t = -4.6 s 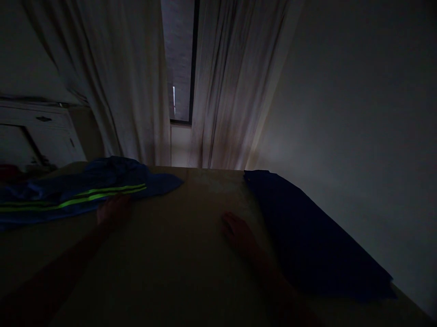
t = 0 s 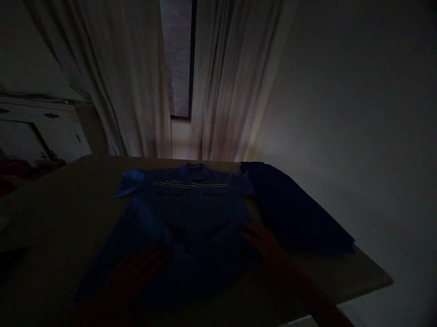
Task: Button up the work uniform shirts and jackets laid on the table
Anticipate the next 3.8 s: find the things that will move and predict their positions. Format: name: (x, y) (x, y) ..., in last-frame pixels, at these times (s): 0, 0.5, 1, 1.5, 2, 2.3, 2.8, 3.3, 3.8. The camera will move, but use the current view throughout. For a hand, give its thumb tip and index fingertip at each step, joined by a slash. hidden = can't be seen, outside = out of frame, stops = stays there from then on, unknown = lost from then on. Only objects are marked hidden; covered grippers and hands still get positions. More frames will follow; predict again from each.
blue short-sleeved shirt with yellow stripes: (184, 223) (186, 217) (187, 211) (186, 231) (188, 234) (188, 234) (187, 228) (186, 231) (185, 235)
left hand: (149, 299)/(166, 258) (144, 240)/(152, 238) (169, 245)/(180, 241) unknown
right hand: (246, 262)/(241, 232) (241, 232)/(235, 215) (237, 219)/(235, 204) (284, 290)/(270, 255) (198, 242)/(198, 218) (200, 243)/(199, 222) (192, 200)/(193, 201) stops

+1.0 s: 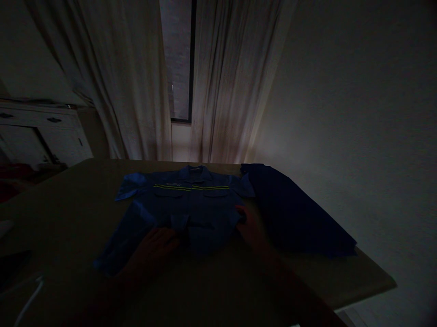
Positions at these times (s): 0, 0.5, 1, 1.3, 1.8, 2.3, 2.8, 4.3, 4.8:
blue short-sleeved shirt with yellow stripes: (188, 213) (187, 234) (188, 237) (188, 237) (188, 231) (187, 234) stops
right hand: (238, 222)/(235, 207) (286, 293)/(271, 258) (199, 245)/(198, 221) (201, 246)/(200, 225) (192, 203)/(194, 204) (193, 203)/(194, 204) (194, 201)/(192, 202) (192, 208)/(193, 207) (192, 229)/(192, 225)

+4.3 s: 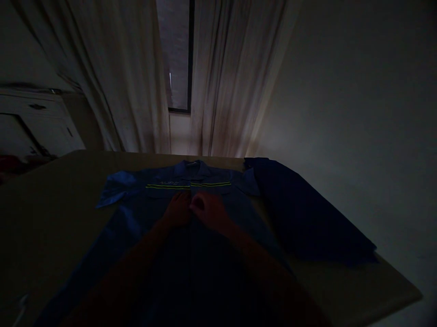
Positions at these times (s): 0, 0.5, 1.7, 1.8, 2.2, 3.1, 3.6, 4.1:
left hand: (191, 207)/(197, 201) (199, 213)/(196, 221) (192, 224)/(194, 227) (193, 226)/(193, 232) (197, 222)/(193, 230) (201, 234)/(204, 224) (198, 238)/(203, 225) (199, 251)/(205, 221)
right hand: (193, 207)/(193, 206) (193, 231)/(193, 225) (196, 260)/(193, 257) (196, 259)/(193, 257) (197, 252)/(193, 252) (202, 237)/(208, 238) unknown

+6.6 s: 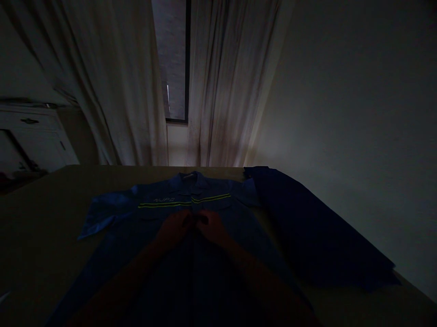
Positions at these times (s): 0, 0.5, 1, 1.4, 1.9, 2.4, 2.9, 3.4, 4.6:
blue short-sleeved shirt with yellow stripes: (188, 253) (188, 254) (187, 255) (188, 254) (187, 257) (187, 257) (186, 258) stops
left hand: (193, 220)/(192, 223) (191, 223)/(191, 223) (191, 220)/(192, 223) (188, 221)/(192, 221) (192, 219)/(193, 211) (192, 226)/(196, 219) (192, 223)/(192, 223) (189, 218)/(196, 213) (188, 260)/(194, 259)
right hand: (197, 223)/(194, 218) (197, 221)/(197, 220) (196, 217)/(195, 224) (196, 220)/(195, 220) (194, 223)/(195, 220) (194, 221)/(195, 221) (196, 215)/(194, 218) (185, 267)/(200, 253) (199, 252)/(196, 265)

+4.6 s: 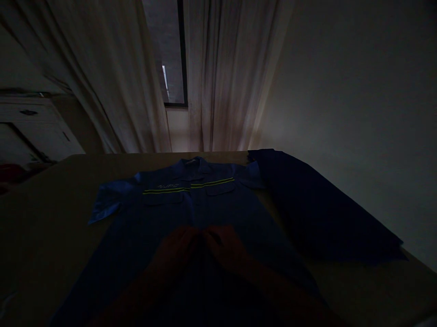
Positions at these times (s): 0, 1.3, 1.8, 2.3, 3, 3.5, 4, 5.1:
left hand: (194, 239)/(199, 239) (197, 241)/(198, 241) (196, 241)/(198, 240) (197, 241)/(197, 243) (195, 238)/(197, 238) (197, 236)/(196, 238) (200, 235)/(207, 218) (196, 251)/(201, 251)
right hand: (204, 233)/(202, 243) (203, 242)/(202, 237) (202, 239)/(201, 236) (203, 240)/(201, 235) (199, 230)/(198, 232) (203, 224)/(201, 227) (196, 287)/(214, 270) (203, 246)/(206, 236)

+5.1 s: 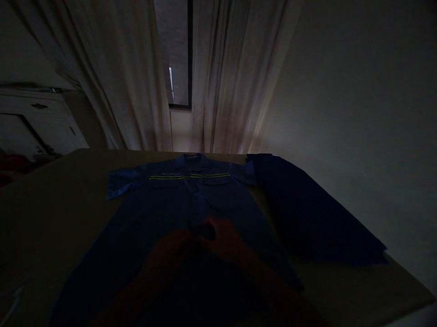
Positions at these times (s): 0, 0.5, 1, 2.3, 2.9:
left hand: (191, 243)/(195, 244) (188, 246)/(195, 244) (187, 244)/(192, 244) (188, 248)/(191, 249) (186, 246)/(188, 250)
right hand: (197, 239)/(201, 230) (205, 234)/(200, 232) (197, 242)/(196, 241) (198, 247)/(195, 244) (192, 243)/(195, 249)

